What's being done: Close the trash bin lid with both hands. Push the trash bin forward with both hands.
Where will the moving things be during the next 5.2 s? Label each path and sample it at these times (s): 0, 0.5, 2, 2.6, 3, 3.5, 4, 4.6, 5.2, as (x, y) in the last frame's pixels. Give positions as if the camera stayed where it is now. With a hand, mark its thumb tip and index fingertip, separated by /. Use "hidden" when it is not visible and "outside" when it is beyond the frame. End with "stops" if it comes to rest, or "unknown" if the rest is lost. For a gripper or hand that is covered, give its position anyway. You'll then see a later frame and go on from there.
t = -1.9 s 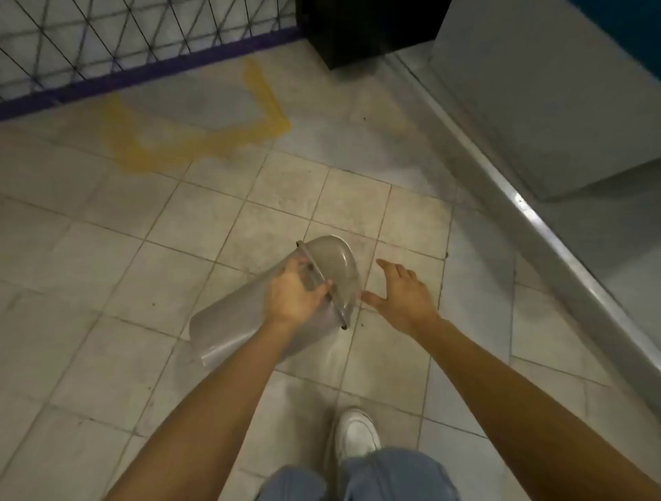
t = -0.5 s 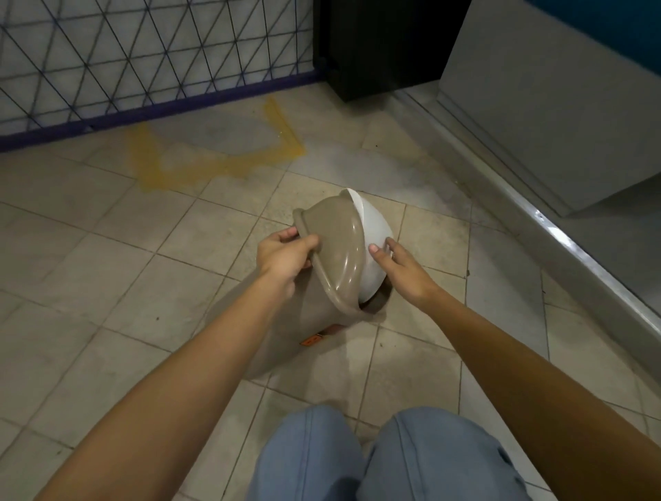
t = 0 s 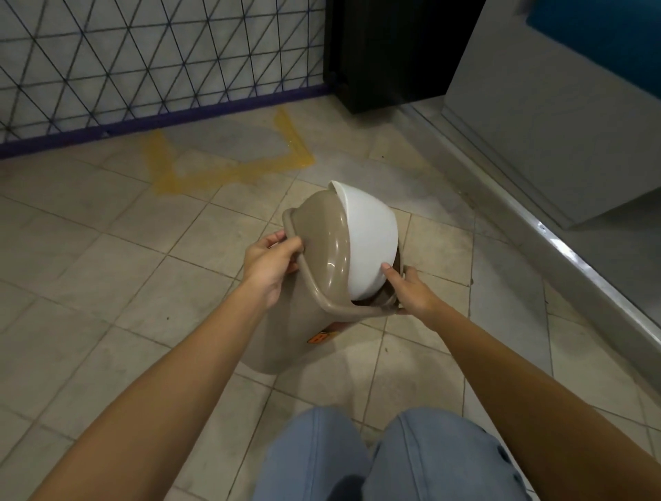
beige trash bin with white swing lid: (326, 275) (325, 267) (311, 273) (290, 254) (279, 230) (269, 202) (262, 187) (250, 171) (243, 154)
left hand: (301, 247)/(294, 232) (275, 248)/(277, 236) (290, 308)/(248, 246) (282, 303)/(222, 230) (267, 274)/(219, 221) (258, 240)/(216, 202) (253, 225)/(213, 192) (241, 207)/(203, 180) (229, 182)/(194, 167)
right hand: (382, 262)/(398, 266) (374, 257)/(394, 253) (335, 320)/(367, 232) (321, 294)/(343, 212) (310, 265)/(330, 194) (301, 231)/(313, 175) (295, 212)/(307, 160) (283, 197)/(295, 152) (270, 175)/(296, 144)

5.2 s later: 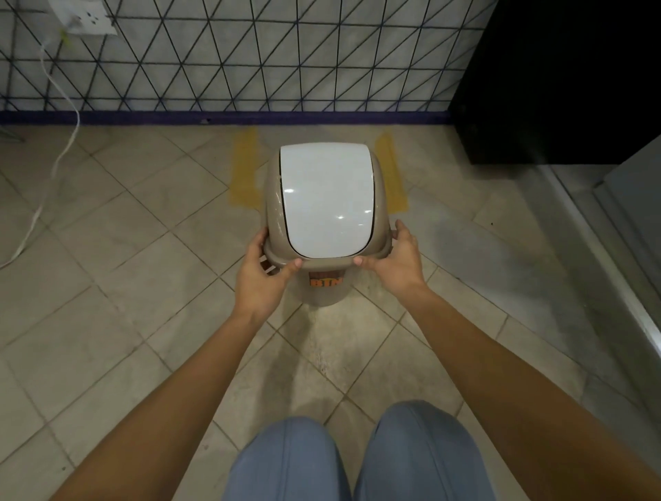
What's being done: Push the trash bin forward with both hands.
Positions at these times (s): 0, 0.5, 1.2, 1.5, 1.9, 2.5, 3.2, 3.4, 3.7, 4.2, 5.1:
beige trash bin with white swing lid: (327, 220) (323, 192) (315, 164) (317, 149) (320, 131) (319, 112) (315, 87) (315, 81) (318, 72) (320, 58) (320, 62)
left hand: (300, 258)/(266, 225) (294, 225)/(265, 194) (285, 195)/(261, 167) (288, 176)/(266, 149) (292, 158)/(272, 134) (294, 140)/(272, 95) (292, 114)/(276, 71) (293, 109)/(276, 65) (295, 99)/(280, 55) (299, 82)/(283, 42) (300, 81)/(280, 57)
right hand: (351, 257)/(397, 219) (344, 230)/(382, 200) (337, 200)/(372, 173) (339, 181)/(370, 154) (341, 167)/(369, 138) (336, 145)/(363, 94) (333, 119)/(359, 73) (333, 113)/(360, 67) (335, 102)/(360, 57) (337, 85)/(358, 43) (337, 83)/(360, 60)

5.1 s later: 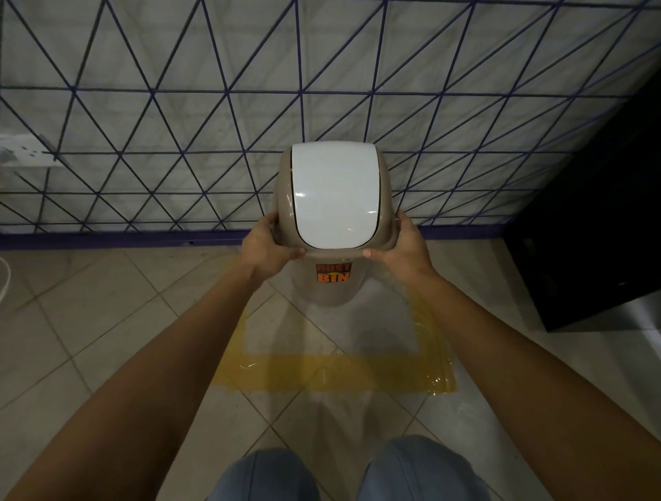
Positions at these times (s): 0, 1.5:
left hand: (304, 253)/(276, 210) (301, 252)/(283, 190)
right hand: (359, 252)/(392, 209) (357, 254)/(381, 190)

